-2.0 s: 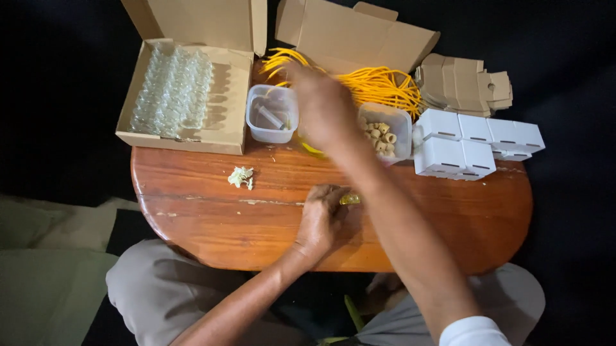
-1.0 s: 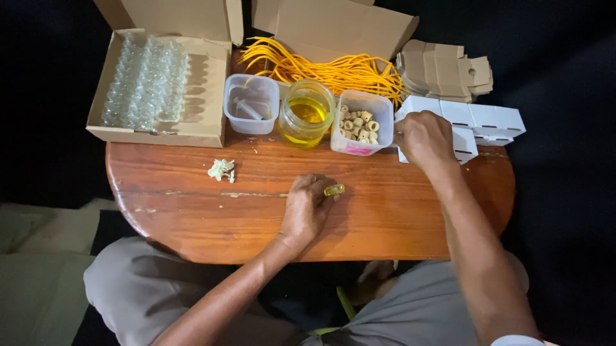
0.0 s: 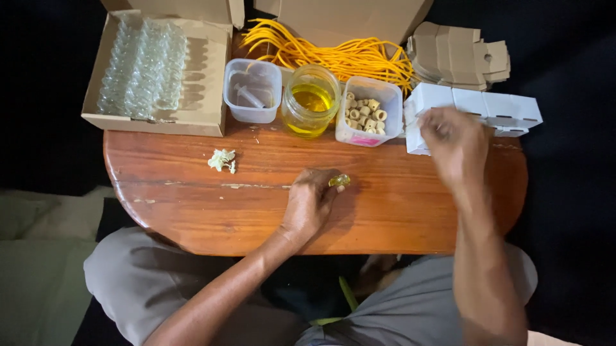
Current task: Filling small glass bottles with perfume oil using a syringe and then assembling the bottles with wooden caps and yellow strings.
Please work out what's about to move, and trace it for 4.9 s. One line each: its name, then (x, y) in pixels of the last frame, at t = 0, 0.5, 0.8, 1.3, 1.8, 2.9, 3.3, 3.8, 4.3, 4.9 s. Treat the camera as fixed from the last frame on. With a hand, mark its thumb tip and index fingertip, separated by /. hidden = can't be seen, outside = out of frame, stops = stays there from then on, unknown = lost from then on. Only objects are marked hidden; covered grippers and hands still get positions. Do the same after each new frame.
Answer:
small glass bottle of yellow oil: (339, 181) (344, 185) (341, 186) (344, 188) (345, 192) (352, 188) (351, 185) (325, 153) (380, 249) (348, 191)
left hand: (342, 187)/(341, 174) (347, 192)/(347, 181) (343, 192)/(345, 180) (347, 193)/(347, 181) (341, 198)/(345, 187) (361, 206)/(353, 168) (362, 201)/(354, 169) (332, 163)/(313, 140) (384, 261)/(378, 231) (350, 192)/(342, 189)
right hand: (422, 126)/(420, 122) (357, 180)/(353, 174) (351, 180)/(347, 176) (345, 200)/(347, 175) (340, 206)/(352, 188) (358, 195)/(356, 179) (359, 193)/(354, 176) stops

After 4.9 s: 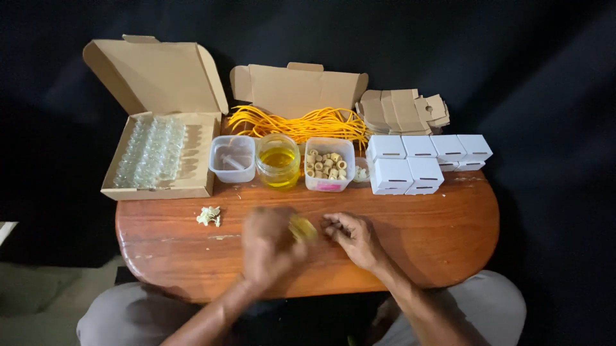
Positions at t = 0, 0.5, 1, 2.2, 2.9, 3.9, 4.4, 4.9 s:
small glass bottle of yellow oil: (302, 229) (345, 297) (301, 225) (333, 278) (339, 286) (319, 256) (336, 280) (298, 226)
left hand: (304, 229)/(297, 228) (346, 301)/(351, 278) (299, 223)/(298, 217) (335, 286)/(337, 258) (345, 285)/(339, 274) (317, 257)/(319, 239) (342, 284)/(338, 270) (303, 231)/(294, 211)

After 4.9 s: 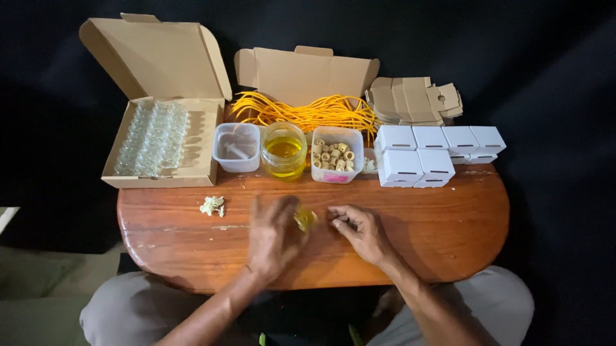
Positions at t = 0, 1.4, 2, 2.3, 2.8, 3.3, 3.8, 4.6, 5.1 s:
small glass bottle of yellow oil: (305, 219) (328, 234) (317, 214) (313, 209) (313, 209) (314, 208) (313, 202) stops
small white plastic stopper: hidden hidden (320, 208) (315, 205) (315, 205) (315, 202) (315, 194) stops
left hand: (310, 224)/(301, 204) (336, 246)/(328, 210) (321, 223)/(322, 207) (316, 216)/(318, 202) (316, 217)/(316, 195) (319, 215)/(318, 196) (320, 209)/(320, 191) (320, 207)/(320, 192) (320, 208)/(320, 197)
right hand: (334, 222)/(329, 208) (334, 227)/(332, 213) (346, 217)/(338, 209) (341, 218)/(333, 211) (350, 217)/(338, 215) (338, 222)/(322, 219) (341, 219)/(322, 215) stops

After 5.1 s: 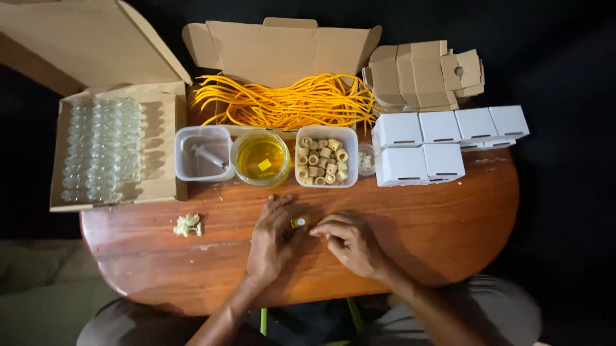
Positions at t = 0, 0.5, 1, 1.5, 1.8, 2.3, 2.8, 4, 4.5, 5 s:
small glass bottle of yellow oil: (298, 222) (296, 221) (290, 215) (288, 209) stops
small white plastic stopper: (301, 222) (299, 222) (292, 215) (288, 211) (288, 211) (288, 211) (288, 211) hidden hidden hidden
wooden bottle cap: hidden hidden hidden hidden hidden hidden (307, 232) (269, 252) (304, 267) (304, 258)
yellow string: hidden hidden hidden hidden hidden hidden hidden hidden (354, 148) (333, 273)
left hand: (305, 225)/(305, 213) (305, 221)/(306, 210) (296, 218)/(296, 206) (290, 215)/(285, 198) (281, 219)/(266, 202) (275, 223)/(270, 222) (299, 275)/(298, 248) (260, 252)/(283, 246) (303, 268)/(316, 265) (297, 255)/(312, 254)
right hand: (332, 234)/(312, 233) (326, 237)/(314, 236) (324, 237)/(311, 236) (342, 167)/(329, 159) (331, 145)/(330, 152) (337, 145)/(331, 144) (308, 239)/(306, 237) (276, 96)/(278, 94) (385, 168)/(380, 166) (357, 276)/(356, 275)

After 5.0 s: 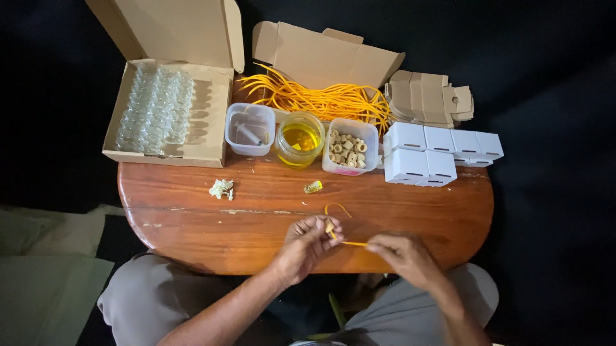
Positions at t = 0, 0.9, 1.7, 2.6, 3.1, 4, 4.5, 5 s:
wooden bottle cap: (328, 227) (348, 257) (330, 228) (332, 225) stops
yellow string: (350, 243) (351, 225) (364, 225) stops
left hand: (323, 223)/(335, 224) (355, 264)/(342, 266) (329, 239)/(339, 225) (329, 232)/(337, 219) (335, 237)/(343, 218) (338, 234)/(340, 225) stops
right hand: (370, 249)/(366, 250) (349, 206)/(339, 199) (346, 236)/(343, 233) (347, 235)/(346, 231) (348, 233)/(346, 231) (350, 233)/(350, 233) (347, 230)/(344, 227) (346, 230)/(343, 225)

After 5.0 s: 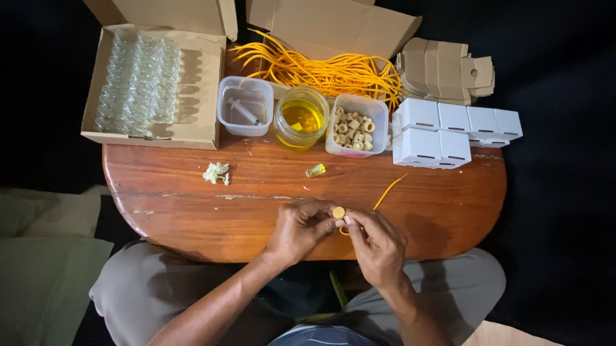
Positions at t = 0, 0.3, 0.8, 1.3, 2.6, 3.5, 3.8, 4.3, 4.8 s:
yellow string: (372, 210) (373, 211) (372, 210) (374, 209) (372, 211) (368, 212) (369, 210) (365, 223) (363, 223)

